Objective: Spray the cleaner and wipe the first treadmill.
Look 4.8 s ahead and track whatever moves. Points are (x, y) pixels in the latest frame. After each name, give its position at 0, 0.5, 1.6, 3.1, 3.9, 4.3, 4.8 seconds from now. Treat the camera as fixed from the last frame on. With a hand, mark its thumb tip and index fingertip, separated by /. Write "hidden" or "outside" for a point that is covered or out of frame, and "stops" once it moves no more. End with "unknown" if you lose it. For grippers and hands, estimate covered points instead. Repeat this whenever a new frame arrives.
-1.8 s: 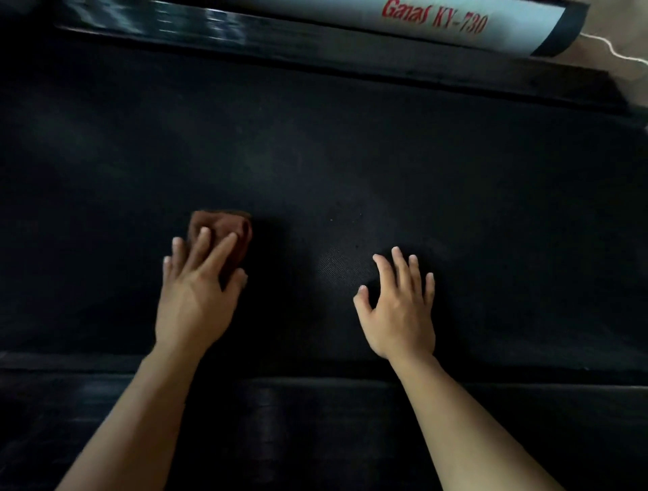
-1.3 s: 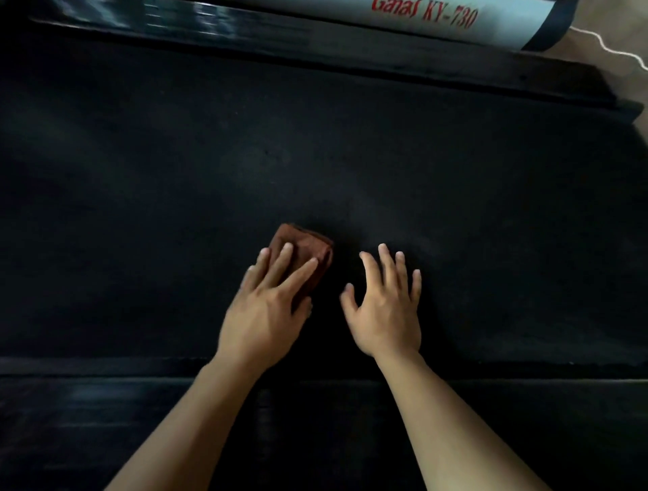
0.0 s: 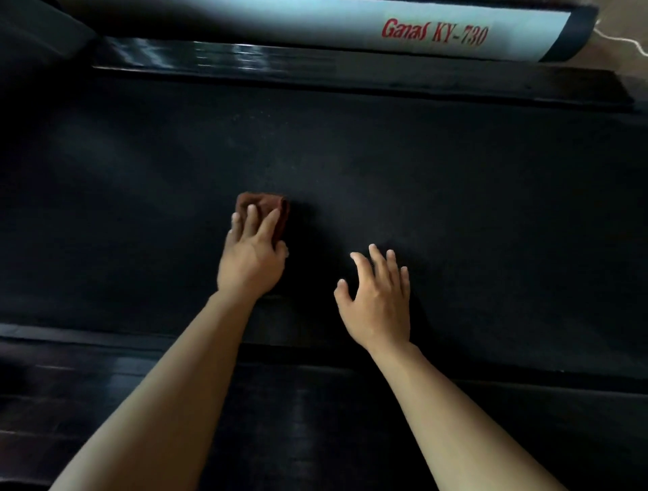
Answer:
folded reddish-brown cloth: (259, 221) (361, 270) (276, 245) (493, 252) (472, 236) (404, 266) (486, 215)
left hand: (281, 241)/(272, 205) (370, 309)/(375, 265) (293, 276)/(286, 241) (497, 286)/(506, 249) (479, 263)/(486, 227) (407, 305)/(401, 264) (494, 240)/(499, 206)
right hand: (343, 283)/(356, 255) (434, 297)/(446, 271) (439, 292)/(445, 270) (528, 309)/(541, 283) (532, 309)/(544, 282) stops

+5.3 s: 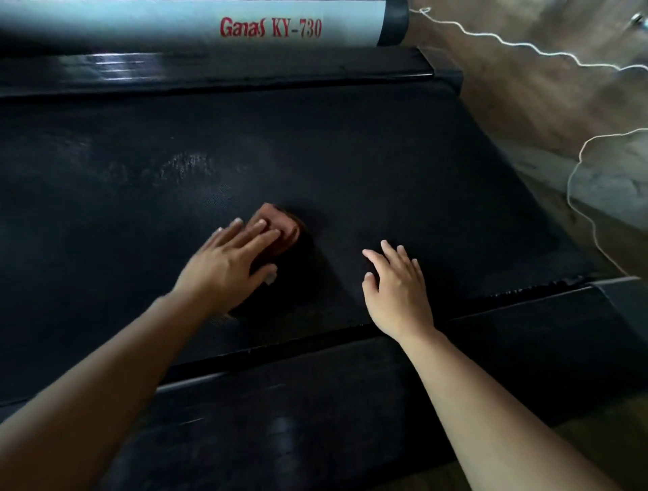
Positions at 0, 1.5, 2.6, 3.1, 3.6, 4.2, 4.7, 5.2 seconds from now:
folded reddish-brown cloth: (266, 236) (391, 280) (379, 256) (395, 248) (370, 256) (360, 257) (332, 246) (211, 206)
left hand: (274, 265)/(274, 226) (380, 307)/(405, 286) (368, 279)/(386, 256) (391, 273)/(409, 253) (399, 275)/(414, 239) (395, 272)/(406, 248) (354, 245)/(370, 223) (231, 197)/(237, 168)
right hand: (369, 273)/(366, 249) (448, 296)/(452, 270) (458, 296)/(459, 273) (456, 294)/(459, 274) (456, 297)/(461, 275) (451, 297)/(456, 273) (412, 271)/(414, 245) (303, 224)/(312, 205)

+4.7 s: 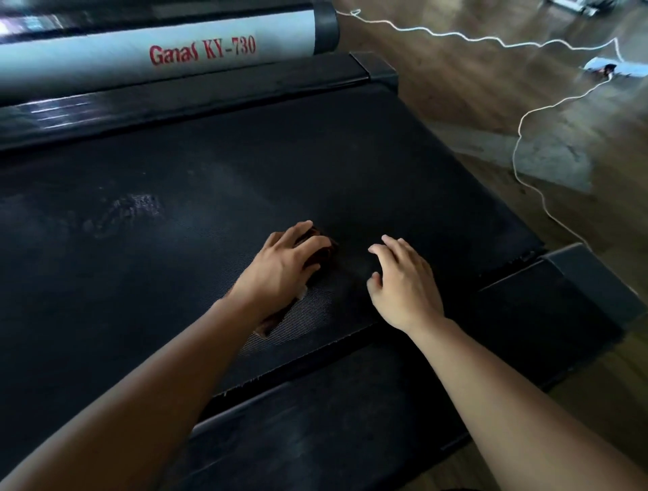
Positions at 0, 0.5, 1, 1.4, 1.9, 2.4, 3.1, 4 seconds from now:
folded reddish-brown cloth: (294, 268) (161, 251) (5, 256) outside (34, 205) (42, 233) (56, 175) (19, 171)
left hand: (315, 263)/(327, 239) (181, 238)/(182, 207) (24, 238)/(12, 211) (11, 271)/outside (59, 208)/(45, 184) (63, 246)/(55, 215) (80, 184)/(75, 157) (48, 179)/(39, 157)
right hand: (377, 278)/(374, 252) (261, 251)/(268, 229) (174, 225)/(183, 204) (150, 217)/(159, 197) (172, 214)/(179, 193) stops

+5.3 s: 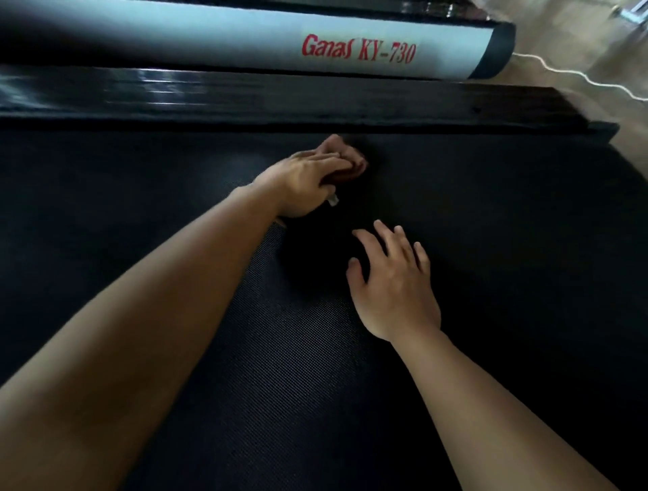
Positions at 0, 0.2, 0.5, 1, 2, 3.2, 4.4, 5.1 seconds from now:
folded reddish-brown cloth: (329, 167) (265, 168) (262, 153) (304, 196) (216, 280) (279, 356) (348, 336) (408, 341)
left hand: (330, 189)/(346, 160) (262, 198)/(277, 163) (269, 170)/(286, 134) (299, 224)/(324, 180) (224, 317)/(233, 256) (303, 386)/(287, 320) (382, 354)/(356, 296) (441, 369)/(420, 307)
right hand: (354, 260)/(358, 229) (354, 258)/(357, 229) (353, 258)/(358, 228) (354, 260)/(358, 230) (361, 257)/(359, 228) (492, 372)/(492, 334) stops

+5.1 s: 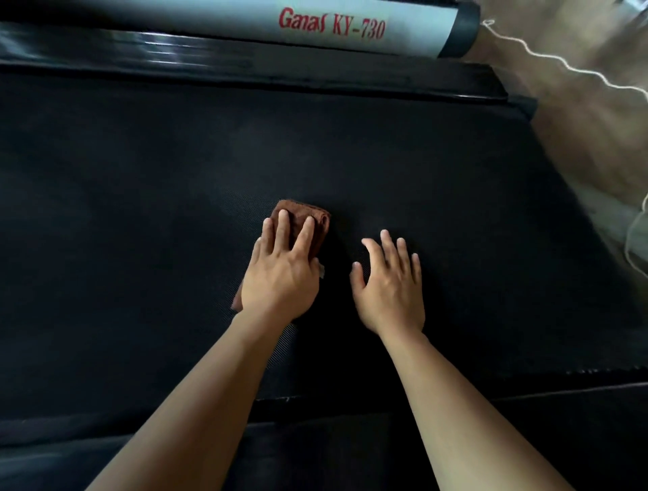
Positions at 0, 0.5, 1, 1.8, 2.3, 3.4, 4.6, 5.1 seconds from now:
folded reddish-brown cloth: (295, 234) (295, 234) (297, 234) (455, 212) (406, 262) (358, 281) (442, 254) (423, 276)
left hand: (316, 255)/(306, 212) (317, 255)/(308, 212) (317, 256)/(312, 215) (479, 229)/(462, 194) (419, 288)/(410, 246) (381, 304)/(360, 263) (466, 277)/(451, 238) (439, 301)/(429, 258)
right hand: (357, 266)/(368, 240) (358, 265)/(367, 242) (356, 264)/(366, 240) (537, 267)/(534, 243) (537, 269)/(534, 245) (533, 300)/(539, 273) (531, 300)/(539, 273) (573, 321)/(574, 293)

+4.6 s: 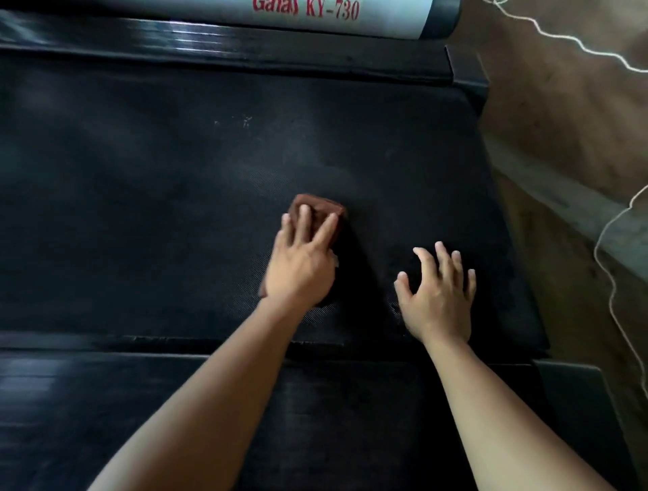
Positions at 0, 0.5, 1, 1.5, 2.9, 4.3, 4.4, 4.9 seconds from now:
folded reddish-brown cloth: (312, 226) (290, 245) (448, 276) (405, 223) (476, 251) (466, 247) (469, 236) (455, 283)
left hand: (329, 249)/(328, 212) (303, 269)/(300, 229) (458, 309)/(471, 267) (416, 248)/(425, 212) (472, 273)/(497, 247) (459, 270)/(484, 247) (464, 260)/(491, 235) (448, 317)/(469, 285)
right hand: (404, 277)/(420, 253) (437, 300)/(450, 274) (507, 328)/(520, 293) (506, 326)/(522, 290) (535, 360)/(555, 330) (528, 355)/(551, 329) stops

